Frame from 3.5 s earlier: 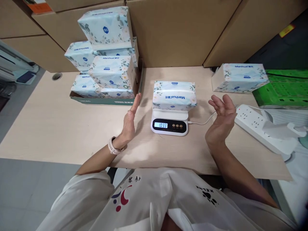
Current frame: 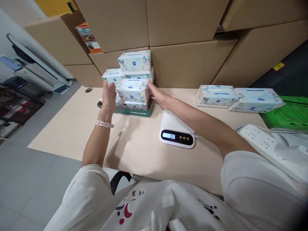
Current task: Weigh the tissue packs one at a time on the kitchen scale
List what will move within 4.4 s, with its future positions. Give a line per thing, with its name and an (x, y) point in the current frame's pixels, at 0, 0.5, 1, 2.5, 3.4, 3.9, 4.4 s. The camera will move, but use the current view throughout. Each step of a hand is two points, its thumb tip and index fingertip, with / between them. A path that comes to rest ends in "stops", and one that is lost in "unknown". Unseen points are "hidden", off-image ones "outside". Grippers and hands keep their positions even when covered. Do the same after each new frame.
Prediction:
floral Manhua tissue pack: (132, 91) (176, 95) (181, 110) stops
left hand: (104, 78)/(117, 82) (152, 96)/(159, 85) (157, 112)/(162, 101) (148, 123)/(153, 108) (147, 124)/(150, 108) (147, 124)/(152, 109) (146, 121)/(154, 111)

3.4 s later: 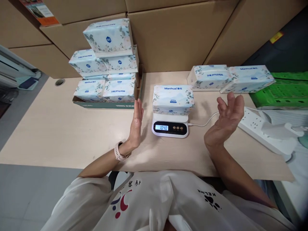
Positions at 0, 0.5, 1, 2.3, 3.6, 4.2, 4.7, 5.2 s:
floral Manhua tissue pack: (173, 99) (173, 99) (173, 99) (268, 59) stops
floral Manhua tissue pack: (119, 90) (119, 90) (119, 90) (119, 90) (117, 75) (172, 102) stops
left hand: (135, 120)/(137, 99) (135, 119)/(140, 101) (134, 117)/(142, 102) (258, 66)/(251, 62) (85, 67)/(107, 77) unknown
right hand: (235, 120)/(241, 96) (221, 117)/(214, 94) (224, 115)/(219, 94) (302, 49)/(302, 36) (131, 68)/(130, 60) (189, 100)/(184, 92) (222, 111)/(227, 92) (221, 111)/(218, 94)

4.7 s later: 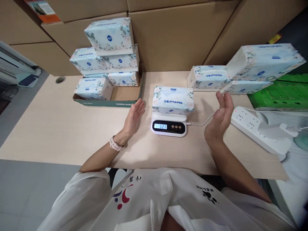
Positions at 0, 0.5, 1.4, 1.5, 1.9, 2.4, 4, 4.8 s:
floral Manhua tissue pack: (173, 101) (173, 101) (173, 101) (173, 101) (173, 101) (173, 101) (216, 59) (217, 60)
left hand: (133, 101)/(141, 98) (132, 102)/(142, 100) (132, 101)/(144, 101) (132, 101)/(144, 101) (132, 101)/(144, 101) (132, 101)/(144, 101) (205, 71)/(196, 63) (81, 88)/(81, 95)
right hand: (220, 111)/(225, 93) (219, 111)/(216, 95) (221, 109)/(211, 96) (220, 109)/(211, 96) (219, 110)/(210, 97) (219, 110)/(197, 105) (223, 65)/(241, 49) unknown

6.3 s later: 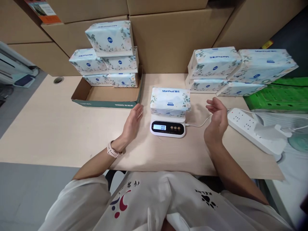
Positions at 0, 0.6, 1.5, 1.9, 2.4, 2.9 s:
left hand: (135, 108)/(141, 103) (131, 107)/(142, 104) stops
right hand: (218, 112)/(213, 98) (223, 109)/(208, 104) (232, 110)/(212, 107) (233, 109)/(211, 107) stops

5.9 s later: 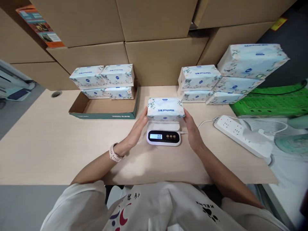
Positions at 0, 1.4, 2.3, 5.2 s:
floral Manhua tissue pack: (166, 109) (166, 109) (166, 109) (204, 59)
left hand: (144, 116)/(145, 105) (132, 119)/(143, 111) (132, 119)/(142, 110) unknown
right hand: (188, 119)/(183, 107) (204, 122)/(191, 112) (206, 121)/(193, 111) (206, 62)/(212, 45)

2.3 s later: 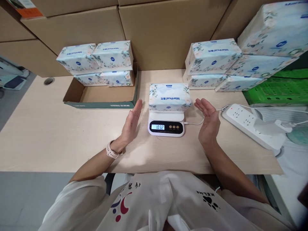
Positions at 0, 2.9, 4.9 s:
floral Manhua tissue pack: (169, 97) (225, 26) (229, 26)
right hand: (217, 111)/(201, 99) (229, 29)/(242, 1) unknown

